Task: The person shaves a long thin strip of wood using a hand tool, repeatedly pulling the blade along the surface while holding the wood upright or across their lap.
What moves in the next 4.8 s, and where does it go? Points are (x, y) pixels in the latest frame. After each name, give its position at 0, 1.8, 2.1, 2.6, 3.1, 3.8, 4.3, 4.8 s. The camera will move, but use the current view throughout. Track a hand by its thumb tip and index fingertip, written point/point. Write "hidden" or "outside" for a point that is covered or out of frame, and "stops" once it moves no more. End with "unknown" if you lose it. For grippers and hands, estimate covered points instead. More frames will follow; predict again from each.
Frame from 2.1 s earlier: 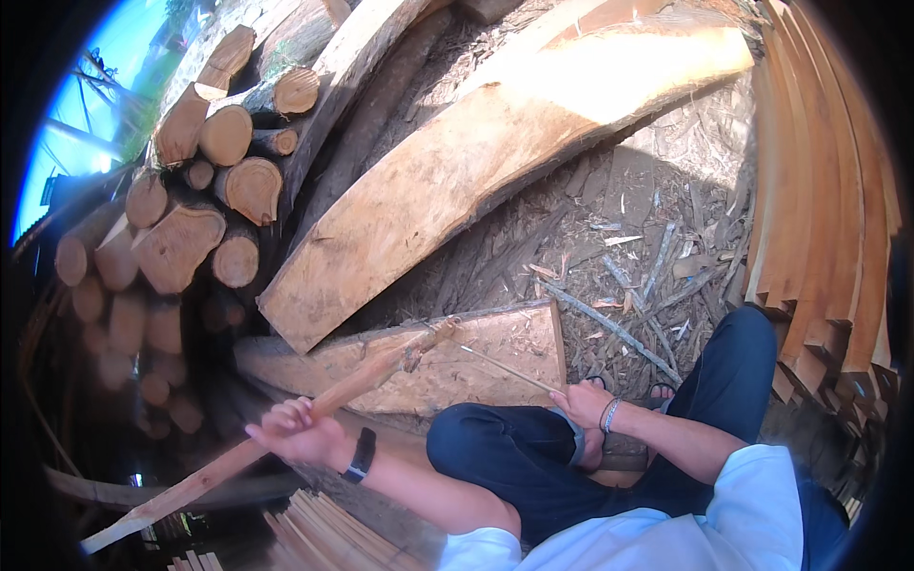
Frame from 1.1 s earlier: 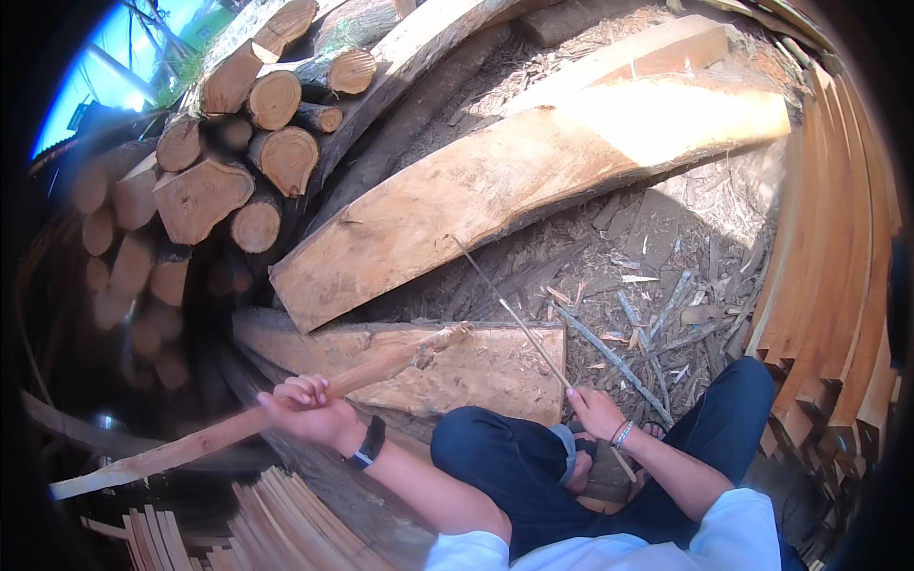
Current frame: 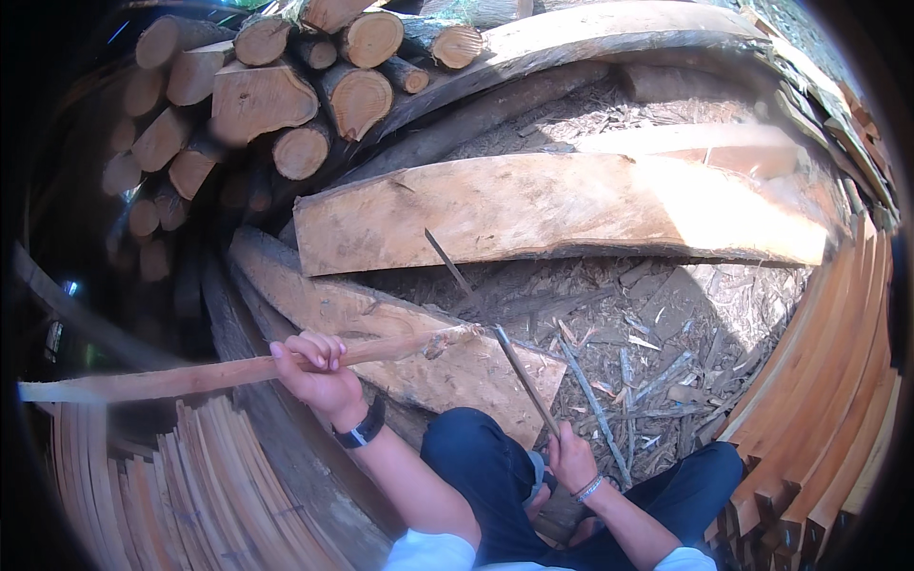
long thin wooden strip: (260, 368) (268, 356) (267, 350) (273, 359) (264, 392) (273, 382) (282, 371) (283, 370)
long wooden-handled knife: (513, 358) (551, 360) (530, 400) (552, 374) (519, 406) (477, 410) (510, 407) (481, 413)
left hand: (268, 348)/(314, 366) (305, 324)/(347, 351) (307, 322)/(349, 348) (282, 335)/(329, 357) (229, 385)/(269, 401) (230, 371)/(271, 390) (238, 358)/(282, 379) (239, 358)/(285, 377)
right hand: (552, 438)/(561, 435) (559, 432)/(565, 433) (552, 445)/(562, 442) (555, 431)/(556, 446) (540, 443)/(549, 441) (530, 443)/(537, 454) (531, 443)/(537, 457) (525, 452)/(527, 467)

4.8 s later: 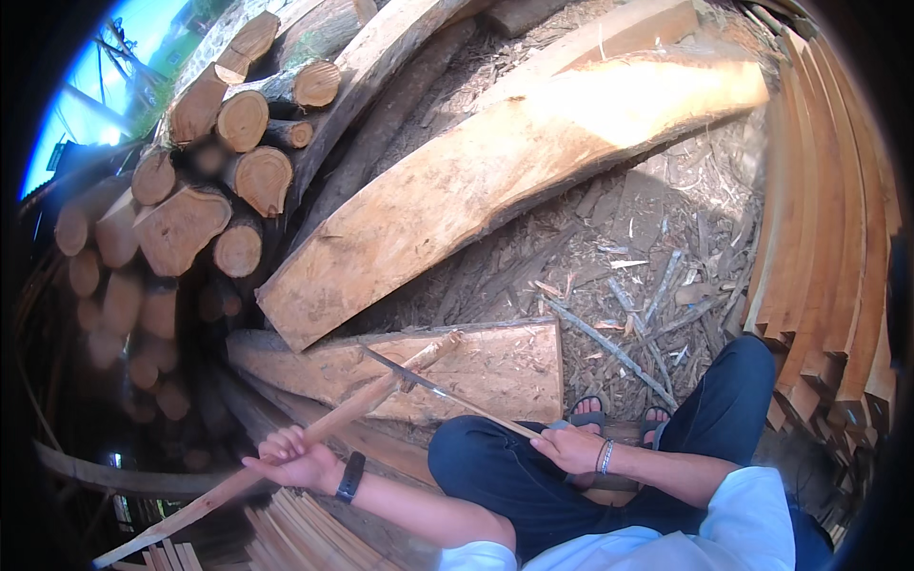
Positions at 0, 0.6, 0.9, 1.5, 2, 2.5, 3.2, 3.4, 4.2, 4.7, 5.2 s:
long thin wooden strip: (280, 455) (282, 445) (278, 447) (276, 444) (274, 449) (272, 447) (273, 446) (272, 443) (272, 447) (270, 450) (278, 437)
long wooden-handled knife: (483, 413) (517, 389) (514, 391) (502, 394) (490, 401) (503, 385) (477, 401) (484, 392) (491, 393) (519, 388) (542, 384)
left hand: (243, 461)/(284, 460) (243, 453)/(286, 452) (243, 450)/(281, 449) (240, 447)/(280, 447) (239, 440)/(283, 436) (242, 440)/(283, 439) (239, 441)/(283, 436) (241, 438)/(283, 436) stops
right hand: (538, 433)/(551, 443) (548, 416)/(562, 424) (547, 415)/(557, 424) (546, 423)/(561, 427) (547, 418)/(562, 424) (543, 418)/(553, 428) (538, 423)/(547, 431) (542, 419)/(551, 427) (542, 420)/(554, 428) (548, 413)/(558, 425) (555, 409)/(564, 423)

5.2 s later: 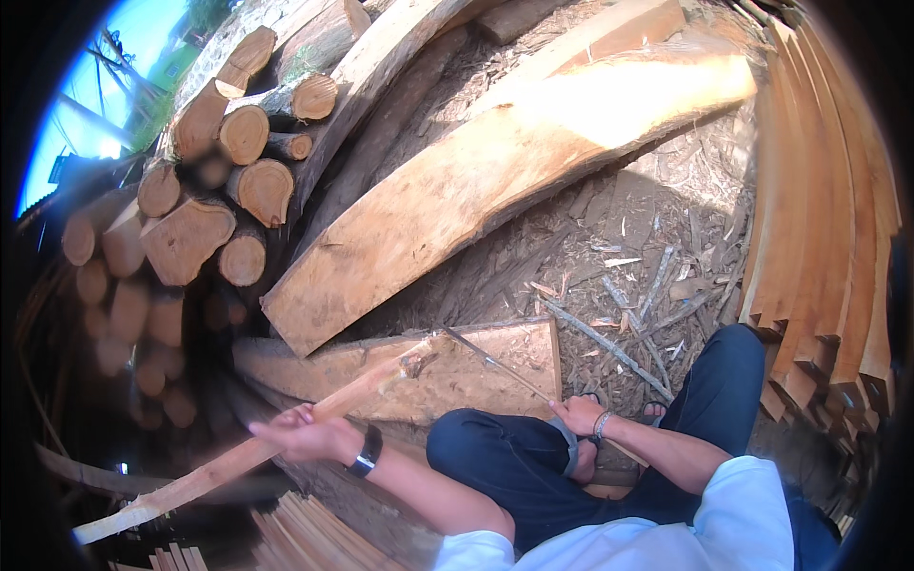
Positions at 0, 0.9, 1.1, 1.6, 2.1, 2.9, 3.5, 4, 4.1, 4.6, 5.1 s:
long wooden-handled knife: (530, 385) (516, 395) (525, 390) (495, 387) (499, 388) (522, 391) (517, 404) (529, 388) (475, 393) (479, 396) (499, 386)
right hand: (543, 409)/(554, 423) (539, 409)/(551, 423) (545, 407)/(556, 419) (536, 409)/(549, 425) (534, 407)/(547, 424) (539, 407)/(557, 423) (538, 405)/(541, 435) (539, 406)/(547, 412) (529, 417)/(538, 420) (529, 422)/(537, 427) (536, 413)/(549, 416)

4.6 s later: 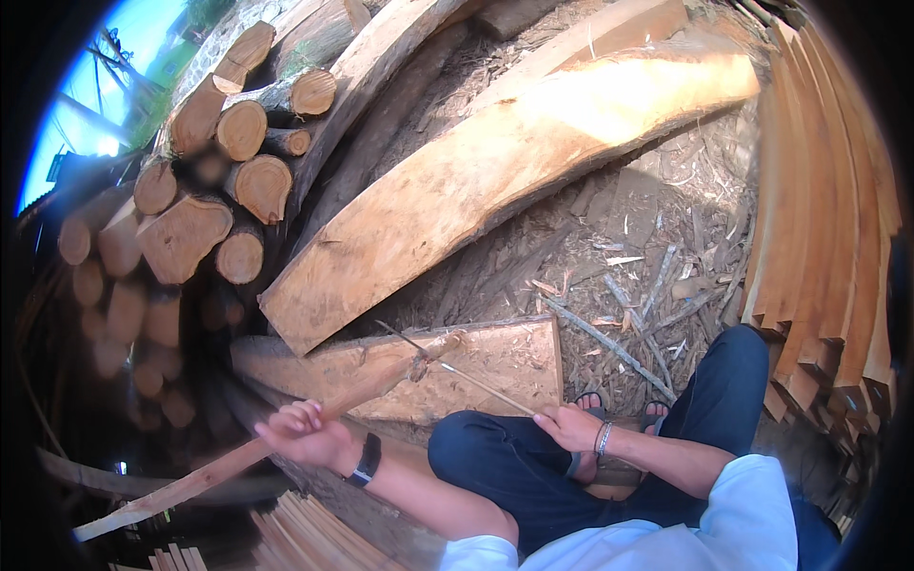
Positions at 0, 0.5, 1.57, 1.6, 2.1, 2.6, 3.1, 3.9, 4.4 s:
long wooden-handled knife: (488, 390) (508, 380) (500, 392) (479, 392) (487, 398) (488, 397) (501, 393) (519, 383) (514, 386)
right hand: (539, 418)/(546, 423) (546, 409)/(559, 411) (540, 421)/(551, 421) (539, 424)/(551, 424) (544, 425)/(558, 425) (549, 418)/(558, 419) (553, 420)/(562, 421) (557, 407)/(567, 411) (554, 415)/(565, 418)

